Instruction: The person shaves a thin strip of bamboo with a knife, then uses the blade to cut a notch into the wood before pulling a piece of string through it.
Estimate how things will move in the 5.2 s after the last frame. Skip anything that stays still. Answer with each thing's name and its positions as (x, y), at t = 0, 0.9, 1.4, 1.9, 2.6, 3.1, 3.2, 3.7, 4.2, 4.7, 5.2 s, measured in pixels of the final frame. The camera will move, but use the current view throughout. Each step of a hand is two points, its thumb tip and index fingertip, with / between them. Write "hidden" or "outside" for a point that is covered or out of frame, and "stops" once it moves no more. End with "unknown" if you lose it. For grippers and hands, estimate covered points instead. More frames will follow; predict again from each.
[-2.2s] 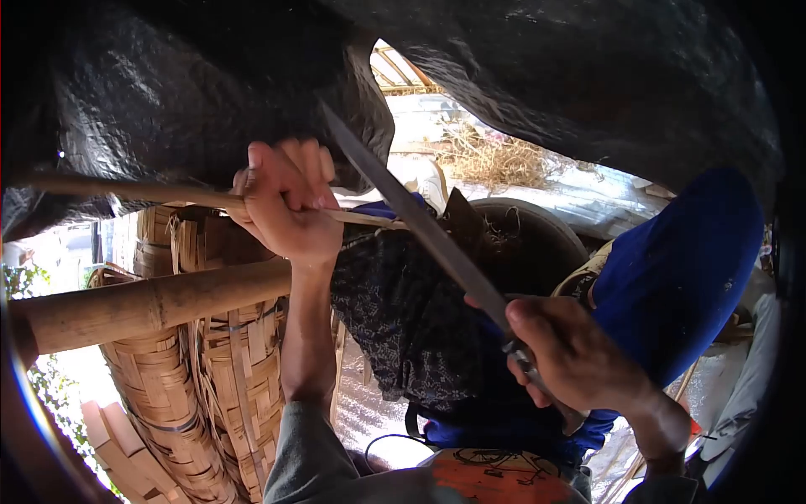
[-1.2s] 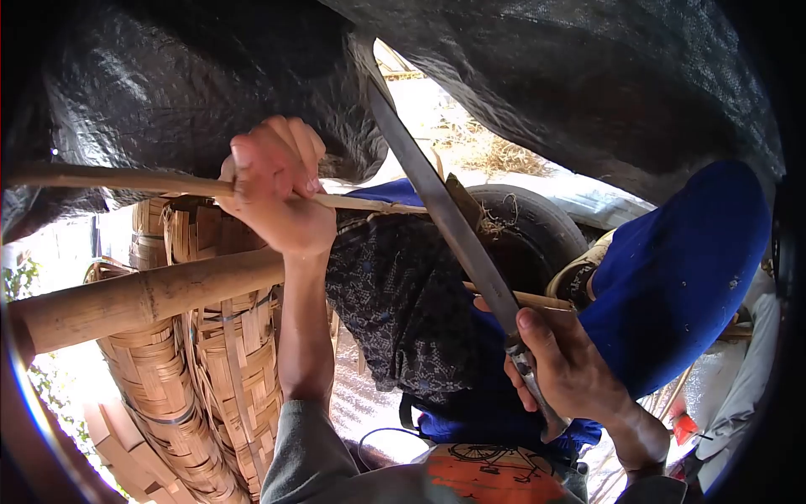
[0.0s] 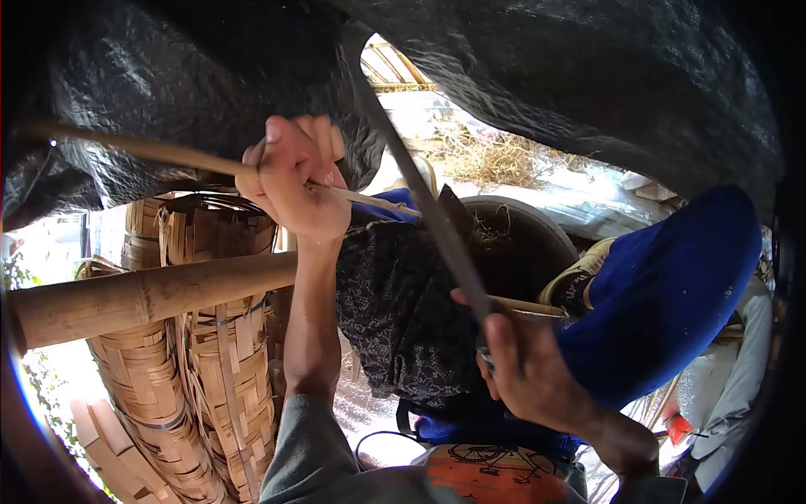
long knife with metal handle: (447, 239) (477, 209) (484, 233) (462, 215) (456, 201) (475, 215) (483, 212) (468, 195) (457, 192) (477, 205) (465, 191)
thin bamboo strip: (227, 166) (236, 214) (246, 160) (276, 155) (284, 135) (288, 133) (300, 139) (317, 130) (305, 147) (310, 146) (326, 131)
left hand: (271, 127)/(295, 179) (306, 170)/(317, 185) (268, 123)/(304, 176) (287, 115)/(326, 165) (297, 100)/(339, 144) (321, 101)/(346, 153) (337, 112)/(357, 164) (340, 101)/(366, 149) (315, 114)/(353, 154) (328, 116)/(346, 160) (343, 99)/(361, 145)
right hand: (486, 329)/(469, 316) (511, 304)/(501, 280) (508, 337)/(504, 296) (492, 308)/(488, 290) (504, 280)/(500, 255) (511, 285)/(508, 260) (515, 291)/(513, 258) (505, 251)/(501, 247) (495, 242)/(494, 252) (505, 239)/(511, 254) (498, 227)/(494, 236)

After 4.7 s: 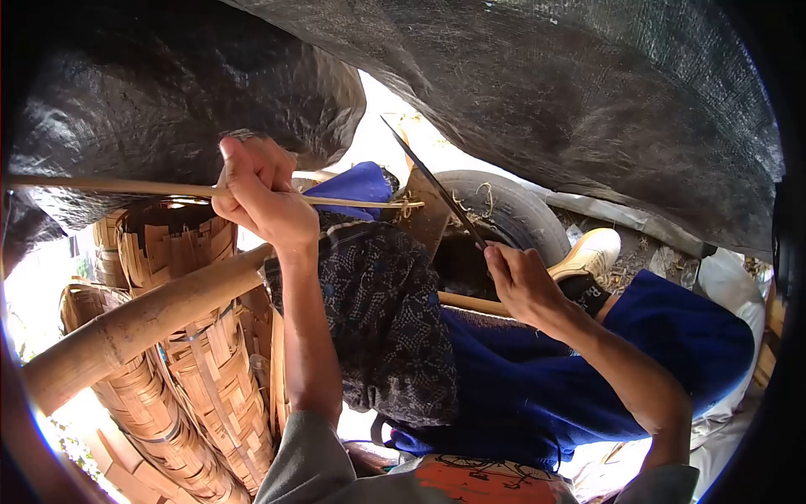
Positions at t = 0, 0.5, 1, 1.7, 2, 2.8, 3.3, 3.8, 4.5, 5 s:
long knife with metal handle: (453, 207) (436, 196) (437, 193) (407, 191) (418, 209) (448, 208) (455, 178) (455, 171) (432, 174) (428, 184)
thin bamboo strip: (206, 190) (220, 168) (220, 185) (198, 199) (196, 201) (205, 179) (223, 168) (209, 172) (236, 156) (239, 158)
left hand: (222, 142)/(261, 193) (235, 115)/(277, 171) (222, 135)/(269, 182) (210, 155)/(262, 192) (210, 159)/(266, 192) (216, 138)/(255, 181) (233, 118)/(279, 159) (221, 114)/(262, 168) (238, 120)/(286, 164) (240, 118)/(287, 160)
right hand: (488, 252)/(494, 266) (478, 248)/(473, 252) (471, 249)/(458, 252) (458, 251)/(463, 259) (458, 249)/(467, 259) (476, 236)/(483, 243) (490, 218)/(494, 208) (492, 209)/(494, 201) (481, 219)/(480, 225) (476, 224)/(481, 238)

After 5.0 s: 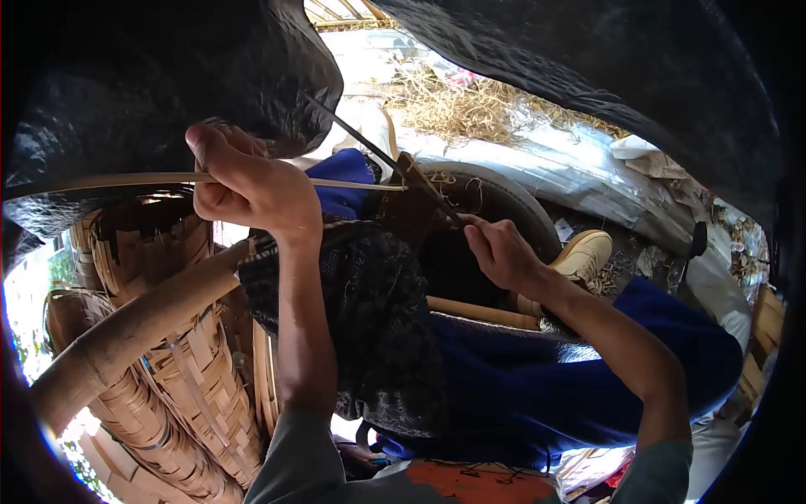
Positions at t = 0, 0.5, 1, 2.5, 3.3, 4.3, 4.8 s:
long knife with metal handle: (416, 184) (445, 213) (426, 196) (415, 299) (432, 309) (440, 304) (421, 327)
thin bamboo strip: (194, 178) (179, 174) (171, 203) (34, 312) (60, 314) (59, 362) (63, 382)
left hand: (191, 128)/(251, 174) (185, 140)/(237, 181) (186, 154)/(232, 200) (25, 266)/(70, 302) (47, 276)/(100, 293) (52, 330)/(103, 346) (53, 349)/(102, 358)
right hand: (468, 230)/(472, 244) (472, 237)/(477, 245) (475, 230)/(480, 245) (450, 318)/(404, 346) (464, 319)/(424, 348) (483, 329)/(430, 353) (459, 356)/(416, 379)

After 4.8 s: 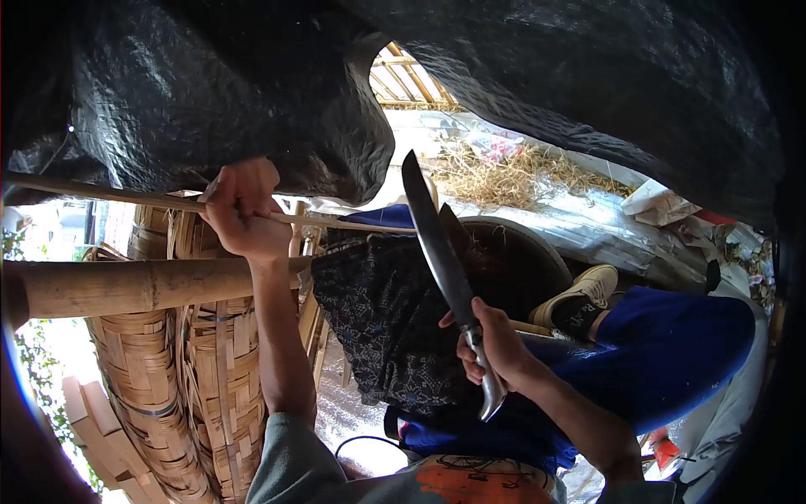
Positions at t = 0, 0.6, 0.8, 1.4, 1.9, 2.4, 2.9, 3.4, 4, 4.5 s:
long knife with metal handle: (451, 277) (478, 255) (442, 253) (465, 261) (485, 246) (492, 247) (489, 252) (474, 289) (510, 242) (506, 244)
thin bamboo strip: (195, 205) (227, 182) (232, 173) (233, 172) (295, 193) (215, 165) (292, 192) (272, 202) (276, 177) (299, 167)
left hand: (216, 177)/(245, 207) (256, 147)/(281, 188) (255, 144)/(281, 179) (259, 145)/(278, 181) (185, 147)/(237, 188) (233, 137)/(264, 183) (190, 108)/(218, 160) (162, 141)/(194, 186) (181, 99)/(206, 154) (217, 98)/(239, 147)
right hand: (477, 299)/(444, 328) (508, 280)/(476, 309) (477, 313)/(468, 319) (487, 283)/(472, 307) (508, 274)/(488, 295) (520, 270)/(492, 295) (514, 277)/(491, 301) (494, 293)/(475, 315) (538, 255)/(503, 286) (533, 257)/(498, 290)

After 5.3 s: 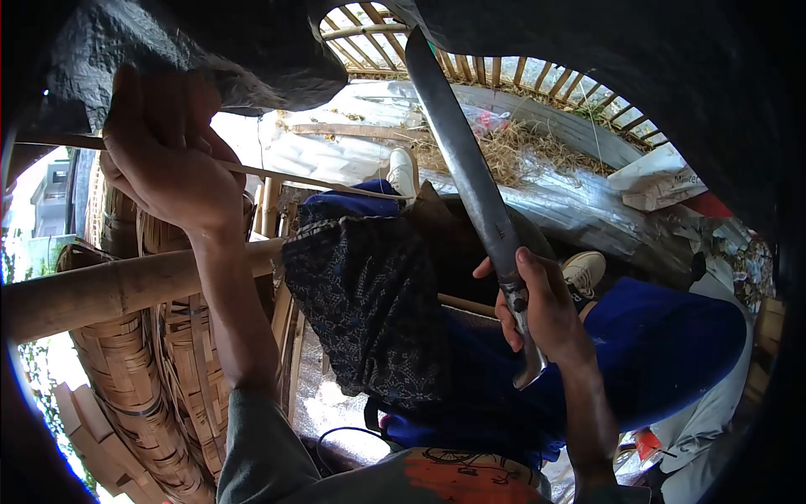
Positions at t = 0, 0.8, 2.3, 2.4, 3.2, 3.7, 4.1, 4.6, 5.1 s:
long knife with metal handle: (487, 214) (464, 201) (420, 250) (424, 239) (475, 236) (484, 234) (536, 228) (537, 232) (540, 239)
thin bamboo strip: (249, 170) (310, 166) (186, 185) (189, 167) (226, 99) (112, 147) (187, 179) (181, 184) (150, 201)
left hand: (118, 93)/(153, 147) (217, 90)/(253, 149) (191, 139)/(255, 184) (196, 121)/(259, 170) (295, 82)/(318, 125) (118, 70)/(188, 144) unknown
right hand: (526, 243)/(485, 278) (501, 280)/(494, 270) (463, 296)/(444, 317) (468, 300)/(449, 311) (509, 271)/(476, 303) (521, 267)/(488, 296) (569, 258)/(521, 286) (572, 264)/(523, 291) (575, 266)/(524, 294)

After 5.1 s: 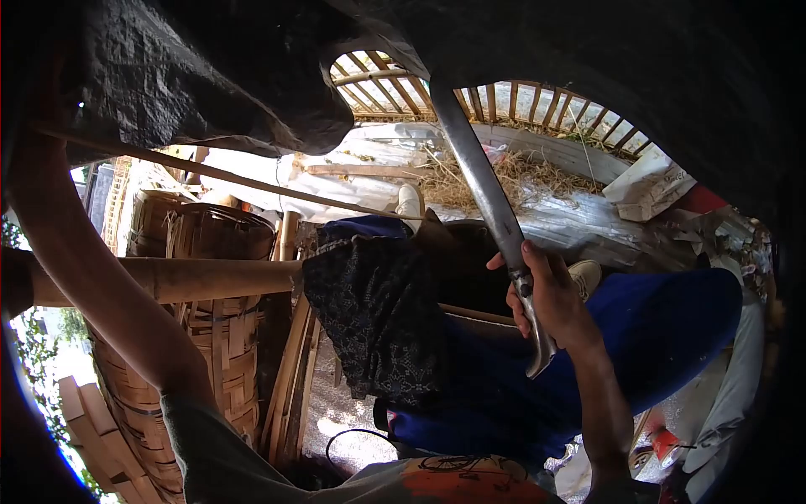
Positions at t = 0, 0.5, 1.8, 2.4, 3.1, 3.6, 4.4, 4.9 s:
long knife with metal handle: (501, 222) (496, 220) (492, 223) (478, 234) (445, 203) (453, 197) (431, 212) (435, 198)
thin bamboo strip: (227, 176) (227, 145) (246, 165) (298, 165) (238, 134) (248, 118) (286, 89) (284, 96)
right hand: (530, 237)/(498, 271) (529, 242)/(497, 276) (524, 245)/(493, 277) (507, 257)/(482, 286) (484, 249)/(461, 274) (479, 329)/(478, 260) (468, 289)/(462, 295) (473, 295)/(469, 279)

